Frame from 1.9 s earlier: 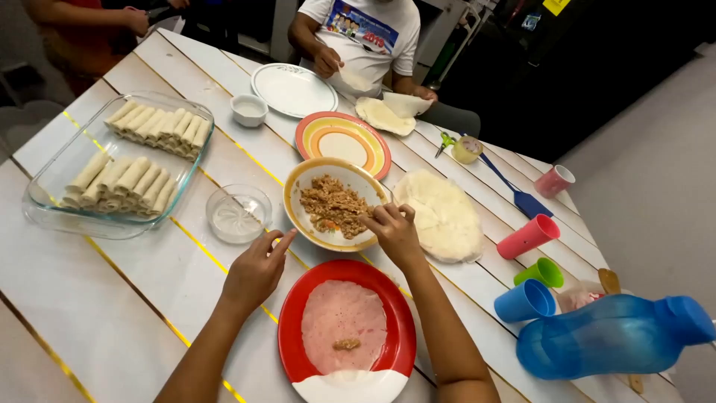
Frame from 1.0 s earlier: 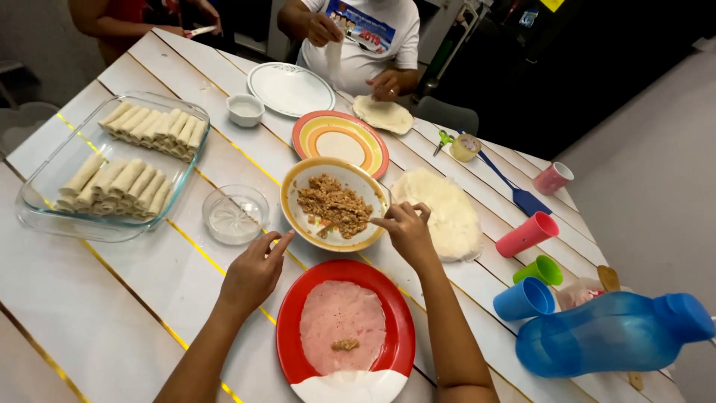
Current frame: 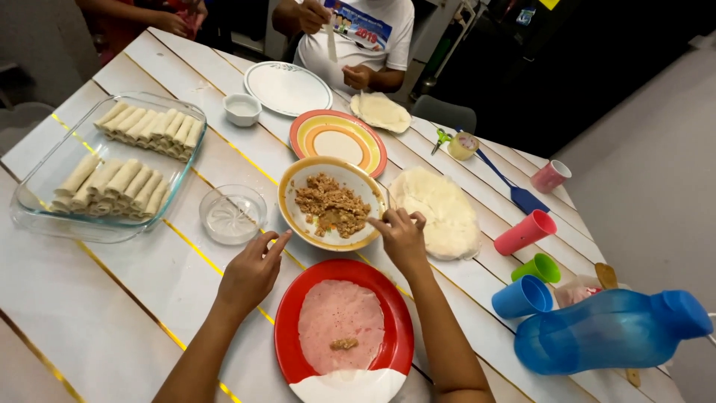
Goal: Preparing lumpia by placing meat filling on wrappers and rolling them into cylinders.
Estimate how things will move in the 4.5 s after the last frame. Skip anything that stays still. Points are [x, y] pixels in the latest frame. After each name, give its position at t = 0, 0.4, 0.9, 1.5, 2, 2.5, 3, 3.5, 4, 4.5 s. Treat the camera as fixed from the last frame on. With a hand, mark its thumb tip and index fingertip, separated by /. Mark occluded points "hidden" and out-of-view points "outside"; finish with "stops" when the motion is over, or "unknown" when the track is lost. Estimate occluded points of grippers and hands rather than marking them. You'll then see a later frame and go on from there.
gold metal fork: [362, 219] [363, 218] [365, 221] [376, 224] [387, 220] [371, 229] [372, 225] [362, 238] [364, 238] [400, 315]
left hand: [275, 256]/[288, 234] [275, 257]/[289, 234] [275, 257]/[287, 234] [276, 256]/[288, 234] [276, 256]/[287, 234] [275, 255]/[288, 234] [276, 256]/[289, 234] [286, 261]/[294, 239] [313, 247]/[309, 234] [327, 320]/[333, 307]
right hand: [384, 223]/[372, 223] [388, 223]/[376, 222] [390, 227]/[378, 226] [396, 228]/[383, 228] [408, 228]/[396, 225] [390, 231]/[378, 231] [394, 230]/[383, 229] [381, 242]/[372, 239] [379, 240]/[368, 233] [416, 311]/[406, 305]

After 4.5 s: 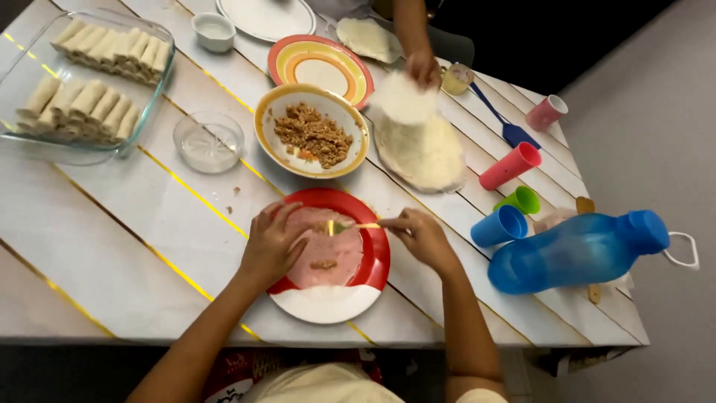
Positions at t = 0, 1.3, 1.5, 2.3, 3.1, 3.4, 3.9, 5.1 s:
gold metal fork: [367, 226] [377, 268] [376, 269] [441, 204] [445, 221] stops
left hand: [305, 239]/[311, 227] [329, 261]/[333, 256] [326, 266]/[325, 265] [308, 254]/[313, 240] [316, 269]/[316, 261] [319, 269]/[319, 264] [321, 265]/[323, 255] [320, 267]/[323, 256]
right hand: [390, 230]/[380, 225] [397, 264]/[390, 258] [398, 265]/[391, 259] [442, 221]/[442, 208] [332, 271]/[328, 265] [328, 271]/[326, 262] [336, 268]/[332, 260] [341, 261]/[337, 250]

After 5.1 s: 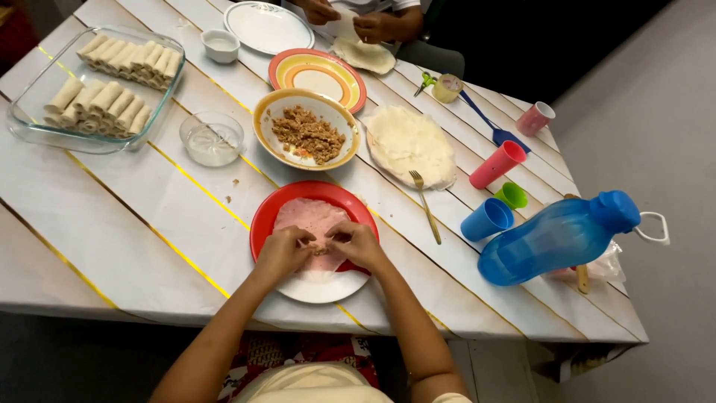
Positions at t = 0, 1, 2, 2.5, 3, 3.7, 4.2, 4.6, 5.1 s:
right hand: [330, 246]/[326, 235] [327, 258]/[322, 249] [323, 253]/[321, 247] [323, 251]/[321, 241] [326, 255]/[321, 240] [335, 251]/[329, 238] [330, 259]/[326, 251] [328, 256]/[325, 250] [322, 252]/[319, 239]

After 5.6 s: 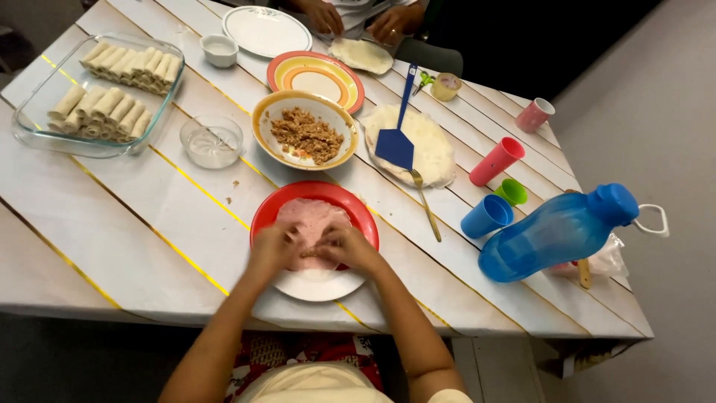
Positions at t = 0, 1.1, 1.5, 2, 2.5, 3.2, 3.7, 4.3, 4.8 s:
left hand: [301, 243]/[301, 225] [266, 231]/[265, 214] [295, 253]/[309, 243] [310, 259]/[318, 253] [313, 262]/[318, 253] [307, 254]/[313, 245] [306, 255]/[311, 246] [304, 255]/[308, 240] [304, 256]/[307, 241]
right hand: [317, 252]/[317, 245] [287, 222]/[280, 222] [316, 217]/[305, 217] [319, 212]/[306, 204] [306, 198]/[312, 188] [288, 211]/[285, 197] [341, 236]/[348, 230] [346, 229]/[351, 227] [343, 229]/[343, 224]

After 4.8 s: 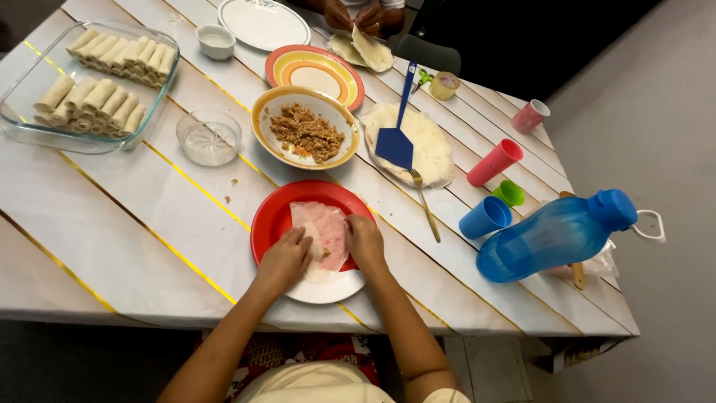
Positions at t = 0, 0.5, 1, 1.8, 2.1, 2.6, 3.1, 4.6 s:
right hand: [347, 229]/[347, 224] [350, 228]/[355, 226] [332, 229]/[335, 220] [312, 231]/[308, 223] [316, 229]/[305, 218] [318, 236]/[311, 227] [320, 237]/[312, 218] [324, 248]/[316, 241]

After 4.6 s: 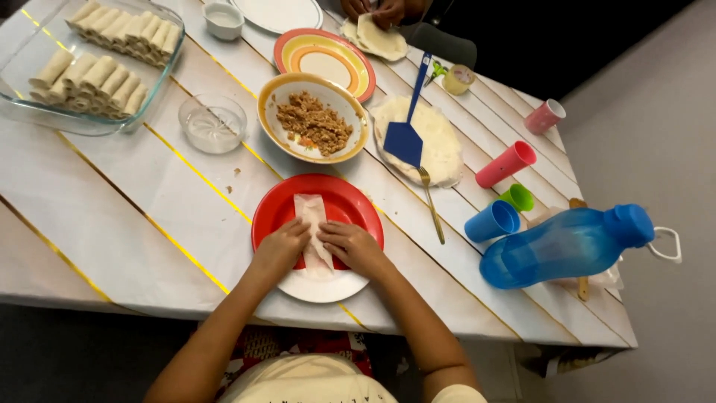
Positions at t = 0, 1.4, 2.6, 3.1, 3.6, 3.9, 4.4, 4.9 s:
left hand: [304, 243]/[309, 239] [306, 248]/[307, 247] [302, 251]/[302, 252] [303, 248]/[304, 250] [303, 246]/[303, 251] [305, 247]/[305, 249] stops
right hand: [324, 245]/[317, 237] [284, 177]/[260, 157] [315, 227]/[295, 217] [297, 164]/[271, 154] [262, 149]/[215, 125] [305, 232]/[289, 225] [334, 264]/[330, 262] [335, 269]/[331, 267]

